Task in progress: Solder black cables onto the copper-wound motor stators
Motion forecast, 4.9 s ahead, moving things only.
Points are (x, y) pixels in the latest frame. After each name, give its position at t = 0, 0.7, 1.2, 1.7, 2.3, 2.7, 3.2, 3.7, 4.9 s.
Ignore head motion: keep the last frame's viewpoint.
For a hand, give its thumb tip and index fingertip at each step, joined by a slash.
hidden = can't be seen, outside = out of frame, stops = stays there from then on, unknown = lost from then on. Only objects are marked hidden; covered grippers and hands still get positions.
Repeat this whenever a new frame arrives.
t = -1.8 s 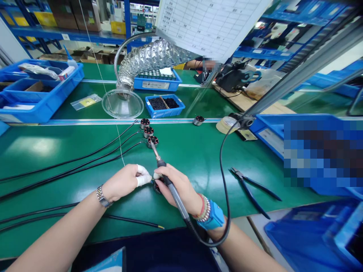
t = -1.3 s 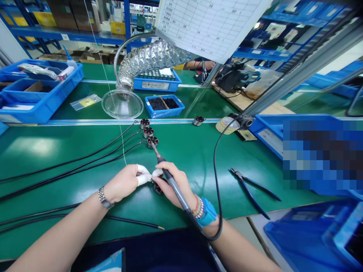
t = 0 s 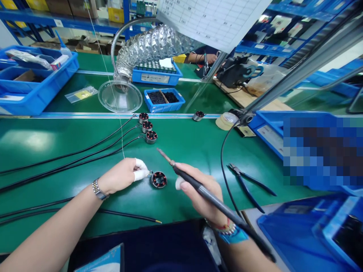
soldering iron: (201, 190) (209, 188) (207, 186) (213, 187) (216, 187) (194, 184) (170, 184) (169, 184) (172, 185)
black cable: (57, 202) (57, 201) (57, 200) (57, 199) (57, 200) (58, 200) (57, 200) (52, 208) (50, 208)
thin solder wire: (117, 106) (118, 108) (117, 108) (117, 108) (117, 107) (116, 107) (113, 105) (109, 105) (109, 105)
right hand: (181, 181)/(175, 170) (186, 181)/(178, 179) (184, 181)/(176, 179) (187, 181)/(179, 178) (196, 178)/(194, 164) (172, 176)/(175, 168) (158, 176)/(153, 168) (154, 179)/(153, 166) (158, 179)/(156, 171)

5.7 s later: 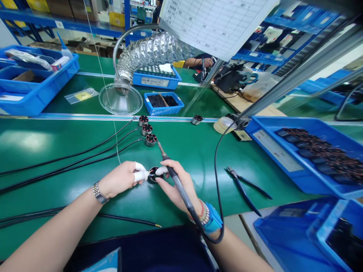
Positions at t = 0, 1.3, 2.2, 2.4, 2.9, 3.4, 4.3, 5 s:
soldering iron: (176, 181) (207, 193) (210, 193) (211, 193) (234, 182) (240, 133) (176, 183) (177, 189)
copper-wound motor stator: (155, 175) (156, 174) (156, 174) (156, 174) (156, 174) (156, 174) (161, 189) (166, 177)
black cable: (51, 210) (56, 206) (56, 205) (57, 204) (63, 205) (67, 204) (59, 207) (68, 203)
thin solder wire: (111, 108) (113, 111) (113, 111) (113, 111) (111, 109) (109, 104) (119, 104) (119, 105)
right hand: (159, 177)/(161, 165) (185, 186)/(177, 183) (187, 187)/(178, 182) (189, 187)/(179, 181) (208, 171)/(202, 167) (232, 128)/(233, 125) (163, 181)/(162, 175) (167, 186)/(164, 183)

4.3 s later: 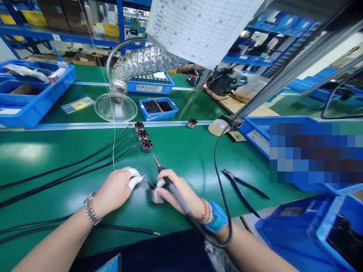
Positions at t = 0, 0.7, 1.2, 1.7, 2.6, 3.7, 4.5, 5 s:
soldering iron: (172, 188) (173, 194) (168, 189) (166, 192) (170, 189) (172, 181) (165, 183) (167, 180)
copper-wound motor stator: (157, 195) (162, 183) (159, 183) (157, 183) (159, 183) (160, 186) stops
black cable: (54, 221) (64, 215) (57, 221) (54, 222) (57, 220) (62, 217) (60, 217) (59, 217)
thin solder wire: (112, 113) (113, 115) (106, 114) (104, 115) (109, 116) (111, 117) stops
left hand: (142, 179)/(141, 185) (148, 184)/(146, 191) (150, 184)/(146, 190) (148, 182)/(144, 187) (147, 184)/(145, 190) stops
right hand: (159, 187)/(157, 181) (163, 192)/(160, 189) (157, 184)/(155, 177) (156, 183)/(153, 180) (155, 185)/(154, 175) (160, 179)/(158, 169) (152, 179)/(149, 178) (153, 181)/(151, 172)

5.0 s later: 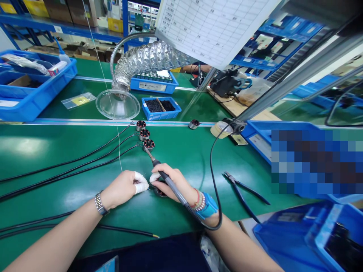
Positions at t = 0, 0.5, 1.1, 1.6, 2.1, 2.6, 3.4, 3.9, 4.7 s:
soldering iron: (169, 183) (159, 184) (169, 202) (164, 200) (163, 196) (165, 197) (166, 199) (168, 196) (170, 179)
copper-wound motor stator: (161, 189) (160, 186) (160, 182) (158, 185) (158, 185) (159, 184) (159, 184) (159, 185) (157, 172)
thin solder wire: (115, 113) (115, 113) (106, 113) (108, 114) (110, 114) (108, 114) (110, 114) (109, 115) (106, 114)
left hand: (149, 188)/(148, 192) (150, 185)/(146, 193) (153, 187)/(146, 195) (153, 186)/(147, 194) (151, 187)/(146, 194) (151, 178)/(145, 193) (151, 186)/(145, 194) (150, 185)/(146, 193) (145, 174)/(144, 179)
right hand: (154, 182)/(153, 173) (153, 183)/(147, 172) (161, 192)/(156, 191) (156, 191)/(151, 188) (155, 189)/(151, 185) (158, 189)/(154, 185) (157, 190)/(154, 186) (155, 187)/(156, 182) (159, 178)/(160, 168)

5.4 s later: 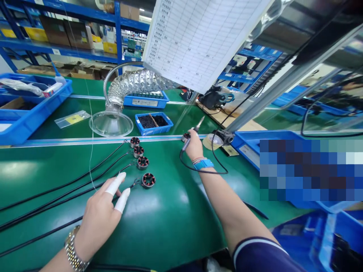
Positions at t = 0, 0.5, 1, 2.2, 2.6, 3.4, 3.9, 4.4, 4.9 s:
soldering iron: (190, 138) (192, 135) (199, 186) (182, 222) (182, 224) (178, 224) (178, 222) (182, 224) (191, 241)
copper-wound motor stator: (186, 138) (186, 139) (177, 187) (174, 216) (174, 218) (172, 218) (172, 217) (173, 218) (172, 235)
thin solder wire: (92, 125) (92, 125) (92, 125) (114, 140) (106, 136) (105, 144) (105, 146) (109, 138) (120, 133)
left hand: (126, 190)/(124, 173) (126, 189)/(124, 173) (133, 201)/(132, 185) (170, 206)/(161, 212) (170, 204)/(161, 210) (172, 216)/(163, 222) (172, 228)/(163, 236) (155, 236)/(150, 229) (150, 221)/(150, 221)
right hand: (187, 139)/(188, 131) (188, 140)/(188, 130) (192, 197)/(186, 176) (169, 227)/(175, 208) (169, 229)/(174, 210) (168, 227)/(172, 211) (167, 227)/(171, 210) (168, 228)/(172, 210) (169, 240)/(174, 223)

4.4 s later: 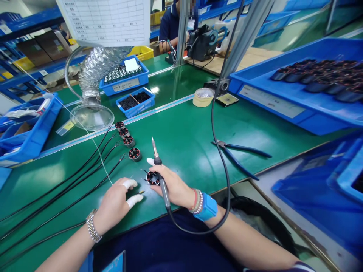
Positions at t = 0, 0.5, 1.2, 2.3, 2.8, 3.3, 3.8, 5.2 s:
soldering iron: (162, 181) (155, 188) (133, 196) (137, 178) (139, 186) (140, 178) (141, 183) (156, 182)
copper-wound motor stator: (153, 178) (138, 186) (123, 191) (121, 189) (127, 184) (127, 183) (127, 184) (138, 186)
black cable: (57, 235) (23, 235) (19, 235) (11, 236) (18, 234) (10, 236) (18, 238) (29, 240)
thin solder wire: (85, 130) (88, 123) (81, 129) (82, 125) (76, 131) (86, 127) (79, 130) (86, 131)
left hand: (142, 195)/(140, 191) (124, 182)/(129, 183) (120, 188)/(126, 194) (115, 190)/(119, 196) (116, 180)/(122, 185) (116, 180)/(117, 185) (123, 189)/(122, 197) (123, 181)/(122, 186)
right hand: (152, 186)/(150, 172) (141, 192)/(138, 178) (126, 196)/(116, 188) (121, 184)/(124, 169) (126, 181)/(121, 175) (125, 182)/(127, 169) (126, 187)/(124, 176) (145, 189)/(140, 176)

